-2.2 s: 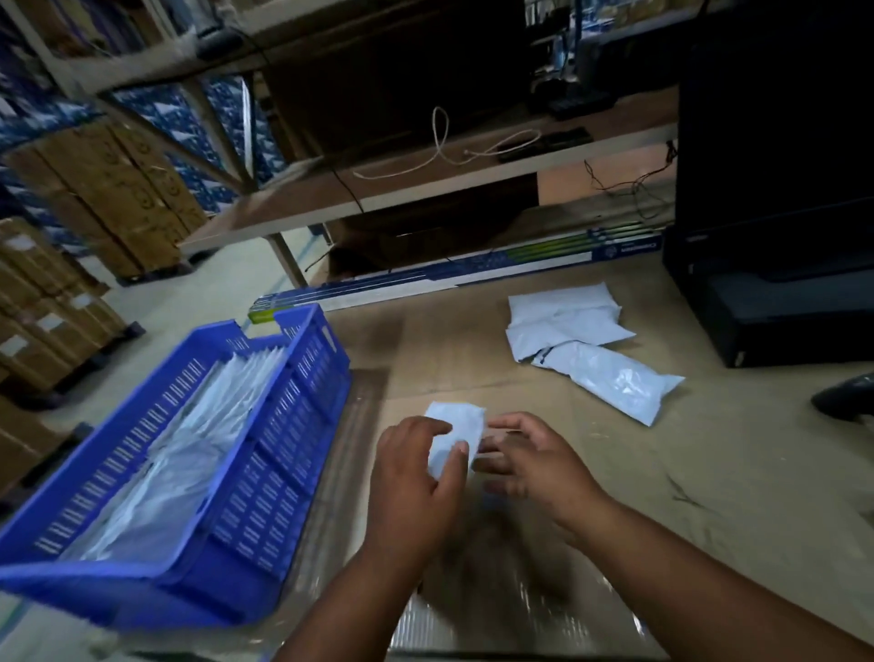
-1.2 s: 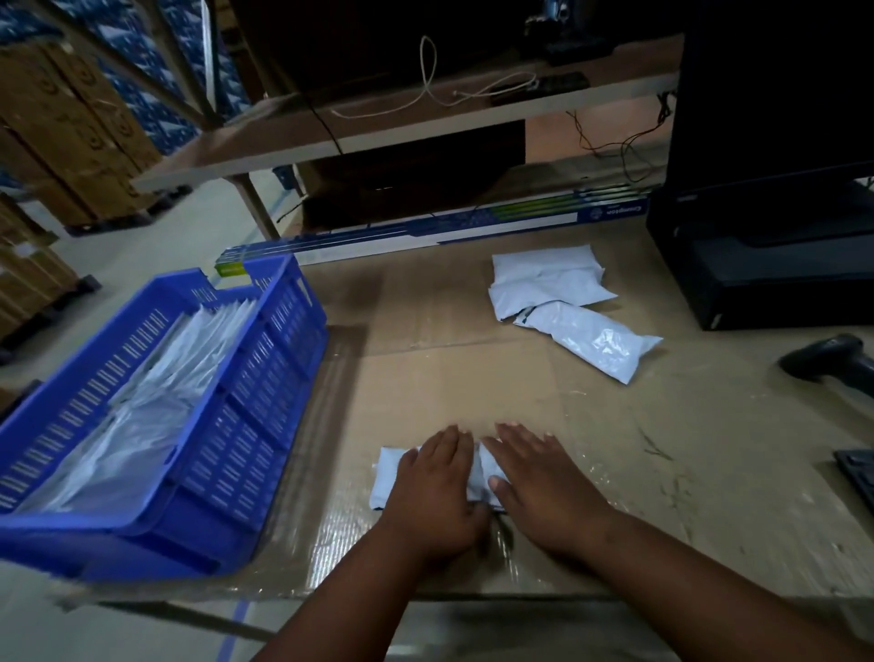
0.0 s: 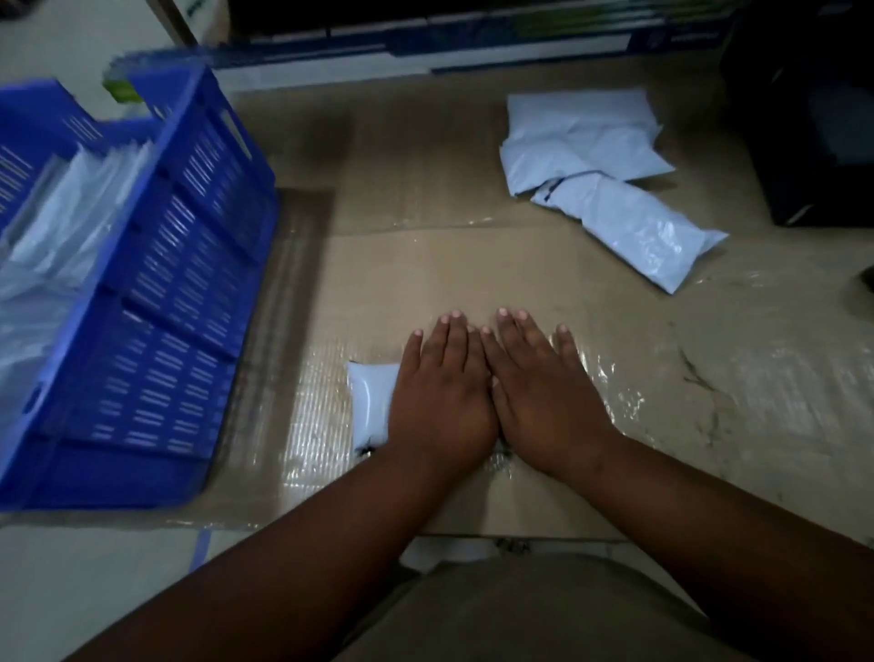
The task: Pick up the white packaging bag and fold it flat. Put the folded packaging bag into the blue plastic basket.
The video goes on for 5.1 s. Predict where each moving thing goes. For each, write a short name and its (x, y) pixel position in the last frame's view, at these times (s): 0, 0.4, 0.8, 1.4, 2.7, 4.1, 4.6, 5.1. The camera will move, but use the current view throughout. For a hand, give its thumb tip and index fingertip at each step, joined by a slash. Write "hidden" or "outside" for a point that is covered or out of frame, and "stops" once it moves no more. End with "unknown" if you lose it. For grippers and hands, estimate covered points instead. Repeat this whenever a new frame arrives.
white packaging bag: (373, 404) (373, 404) (375, 397) (448, 391) (462, 379) (449, 386) (456, 381) (405, 379)
left hand: (487, 381)/(472, 331) (485, 374)/(472, 323) (479, 376)/(468, 331) (441, 402)/(437, 353) (434, 458)/(404, 385) (390, 426)/(342, 367) (434, 400)/(390, 331) (327, 376)/(314, 364)
right hand: (498, 380)/(492, 331) (498, 373)/(494, 325) (495, 375)/(492, 330) (459, 394)/(452, 347) (441, 447)/(422, 382) (528, 378)/(529, 315) (493, 397)/(484, 322) (442, 357)/(452, 328)

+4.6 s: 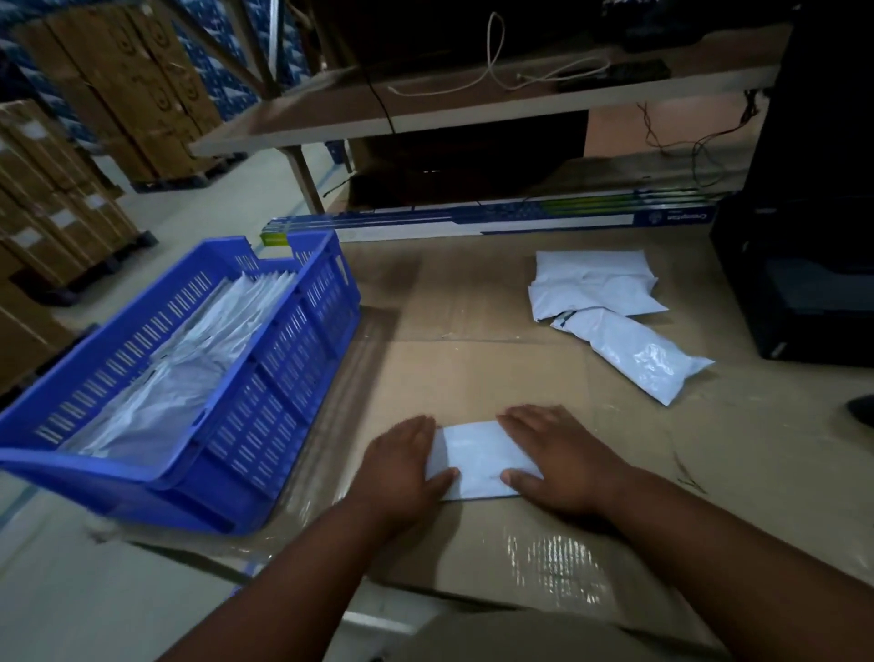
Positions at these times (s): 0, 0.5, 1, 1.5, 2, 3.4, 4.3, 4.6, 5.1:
white packaging bag: (475, 459) (434, 447) (233, 358) (171, 390) (196, 411) hidden hidden hidden hidden
white packaging bag: (634, 352) (634, 352) hidden hidden hidden hidden (592, 358) (557, 412) (516, 470)
left hand: (456, 470)/(428, 413) (377, 436)/(369, 427) (178, 386)/(143, 385) (127, 417)/(92, 415) (138, 414)/(149, 411) (464, 321)/(470, 290) (560, 373)/(575, 329) (502, 417)/(519, 390) (443, 438)/(441, 437)
right hand: (504, 473)/(502, 414) (465, 434)/(474, 411) (274, 309)/(260, 299) (194, 351)/(190, 342) (182, 382)/(193, 380) (494, 312)/(504, 306) (631, 396)/(621, 353) (614, 437)/(593, 407) (593, 435)/(586, 416)

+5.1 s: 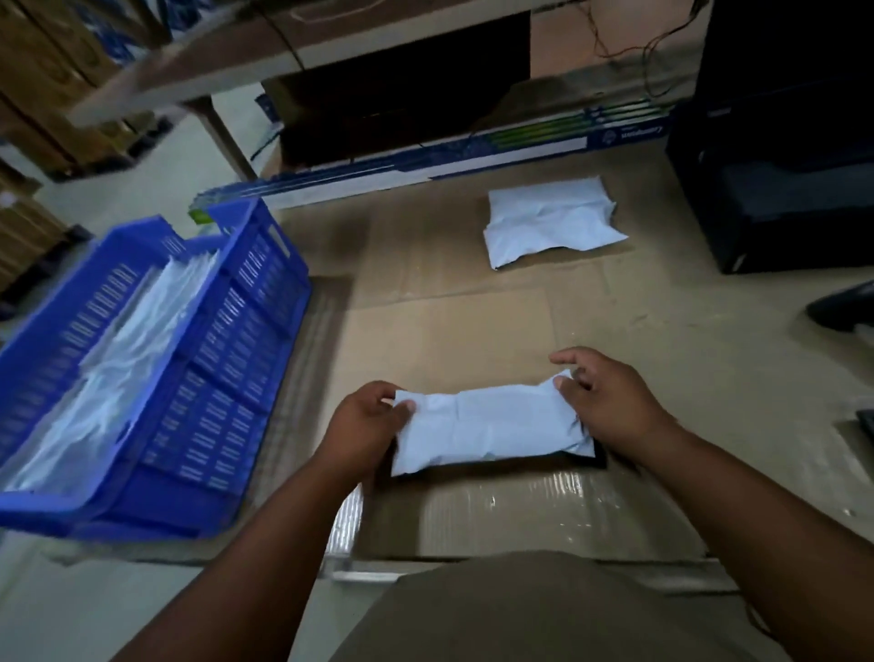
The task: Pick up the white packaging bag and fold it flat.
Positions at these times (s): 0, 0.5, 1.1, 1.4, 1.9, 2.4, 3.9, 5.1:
white packaging bag: (489, 424) (487, 439) (405, 441) (404, 441) (404, 439) (398, 437) (450, 421) (467, 414)
left hand: (408, 405)/(406, 405) (481, 430)/(476, 396) (494, 435)/(484, 390) (495, 431)/(485, 386) (497, 429)/(486, 385) (479, 445)/(466, 408) (444, 469)/(410, 410) (468, 447)/(466, 400)
right hand: (560, 380)/(551, 361) (501, 418)/(497, 383) (506, 426)/(498, 385) (506, 424)/(499, 384) (505, 424)/(498, 380) (492, 423)/(488, 388) (461, 457)/(450, 406) (483, 451)/(474, 401)

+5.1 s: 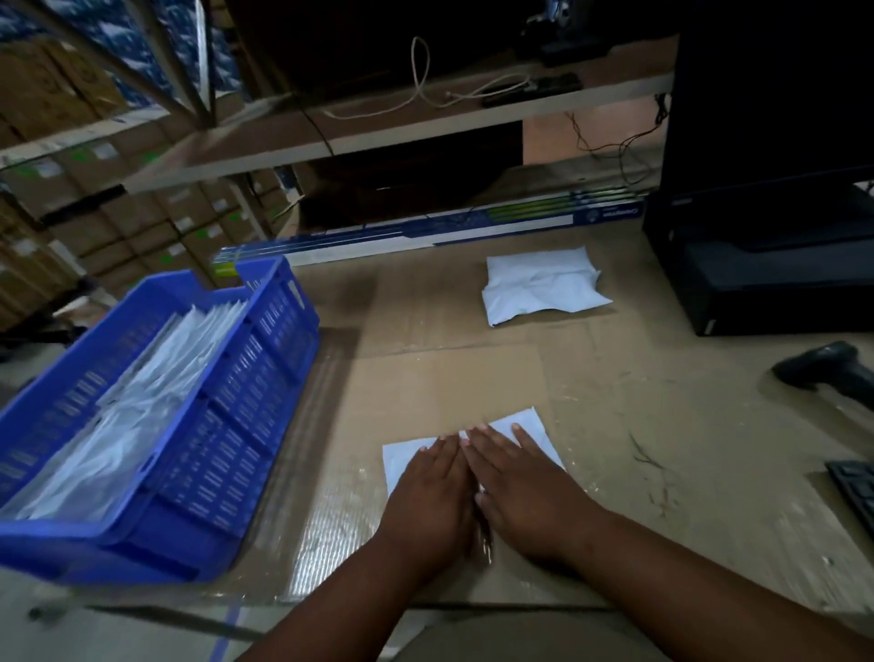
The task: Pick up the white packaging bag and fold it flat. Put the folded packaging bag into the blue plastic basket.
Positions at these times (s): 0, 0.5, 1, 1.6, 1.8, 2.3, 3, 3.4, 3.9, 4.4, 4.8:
white packaging bag: (467, 457) (458, 464) (464, 463) (432, 453) (355, 420) (109, 405) (132, 453) (131, 455) (91, 448) hidden hidden
left hand: (467, 491)/(466, 445) (426, 496)/(397, 445) (442, 479)/(408, 412) (376, 485)/(362, 467) (330, 487)/(306, 452) (113, 452)/(92, 449) (102, 510)/(90, 509) (107, 490)/(108, 463) (79, 451)/(35, 444) (285, 316)/(249, 303) (485, 299)/(465, 289)
right hand: (482, 495)/(473, 447) (506, 457)/(507, 407) (494, 465)/(492, 406) (476, 438)/(468, 420) (398, 395)/(390, 381) (167, 322)/(141, 325) (162, 426)/(157, 424) (159, 427)/(141, 442) (141, 394)/(122, 389) (333, 273)/(328, 279) (533, 281)/(524, 275)

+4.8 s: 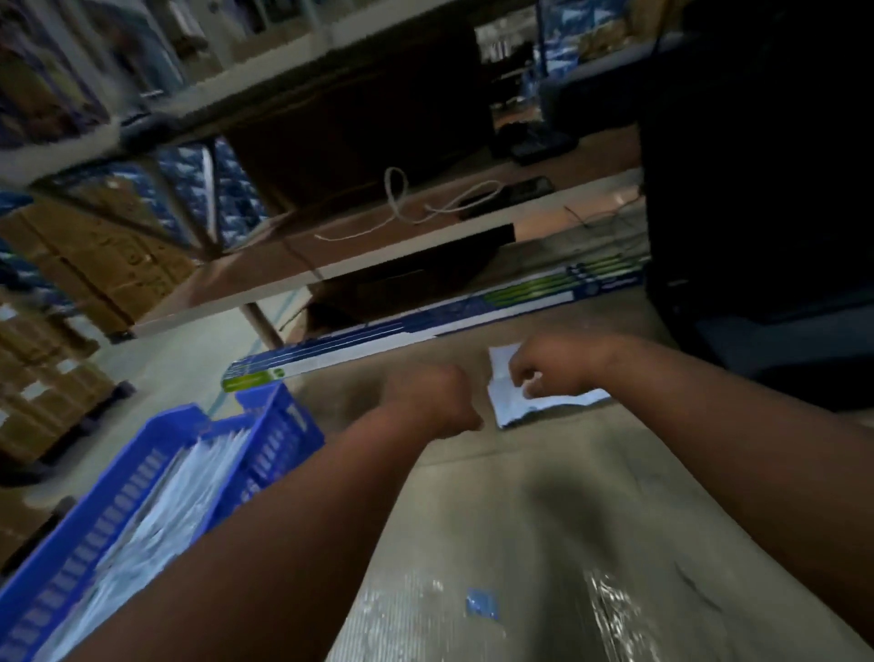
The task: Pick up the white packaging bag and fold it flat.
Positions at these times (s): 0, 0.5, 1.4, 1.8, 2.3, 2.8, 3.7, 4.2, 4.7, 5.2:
white packaging bag: (539, 399) (543, 395) (512, 510) (497, 573) (494, 586) (495, 589) (479, 624) (500, 609) (429, 612) (430, 617)
left hand: (480, 420)/(457, 412) (540, 428)/(539, 375) (470, 554)/(484, 505) (422, 635)/(446, 568) (379, 569)/(383, 591) (357, 609)/(369, 592) (349, 617)/(336, 628) outside/(444, 602) outside/(466, 588) outside/(470, 585)
right hand: (527, 394)/(518, 386) (578, 416)/(569, 365) (591, 530)/(555, 491) (569, 602)/(540, 542) (533, 543)/(546, 574) (543, 591)/(521, 573) (548, 602)/(545, 606) (471, 649)/(485, 582) (485, 648)/(493, 581) (489, 650)/(498, 584)

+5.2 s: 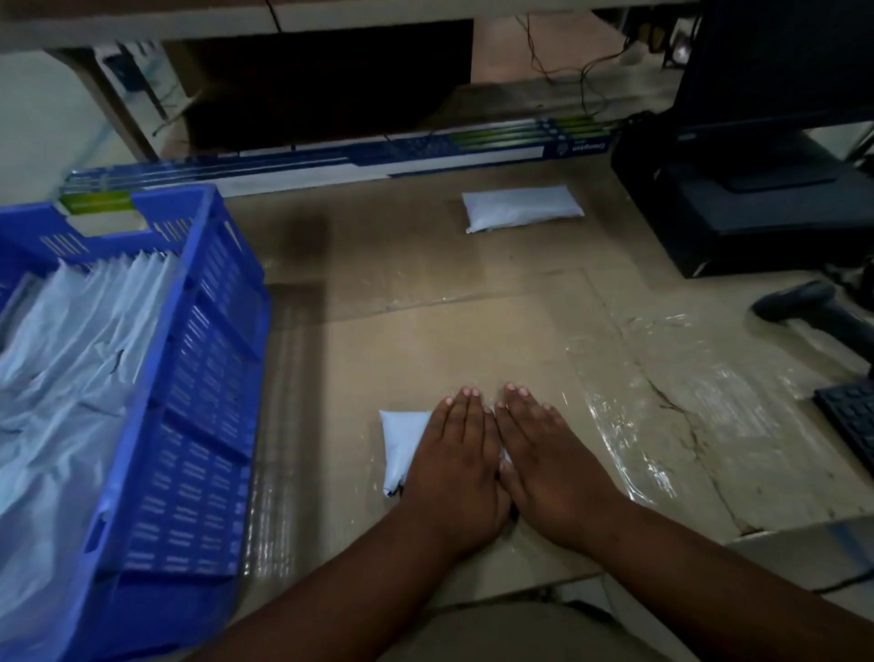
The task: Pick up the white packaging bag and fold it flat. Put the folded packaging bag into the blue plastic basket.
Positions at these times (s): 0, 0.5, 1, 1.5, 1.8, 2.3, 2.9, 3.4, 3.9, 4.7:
white packaging bag: (406, 448) (402, 450) (398, 446) (468, 435) (465, 438) (463, 449) (469, 452) (470, 438) (471, 452) (471, 438)
left hand: (496, 469)/(484, 409) (496, 467)/(487, 407) (492, 464)/(480, 423) (467, 447)/(453, 403) (463, 432)/(451, 394) (455, 448)/(428, 394) (451, 506)/(432, 435) (461, 453)/(459, 404) (419, 455)/(387, 406) (431, 448)/(408, 413)
right hand: (502, 459)/(504, 408) (498, 458)/(499, 407) (500, 435)/(486, 385) (475, 426)/(474, 391) (473, 425)/(470, 387) (472, 426)/(473, 381) (467, 486)/(452, 422) (488, 463)/(476, 406) (519, 438)/(527, 379) (508, 447)/(494, 404)

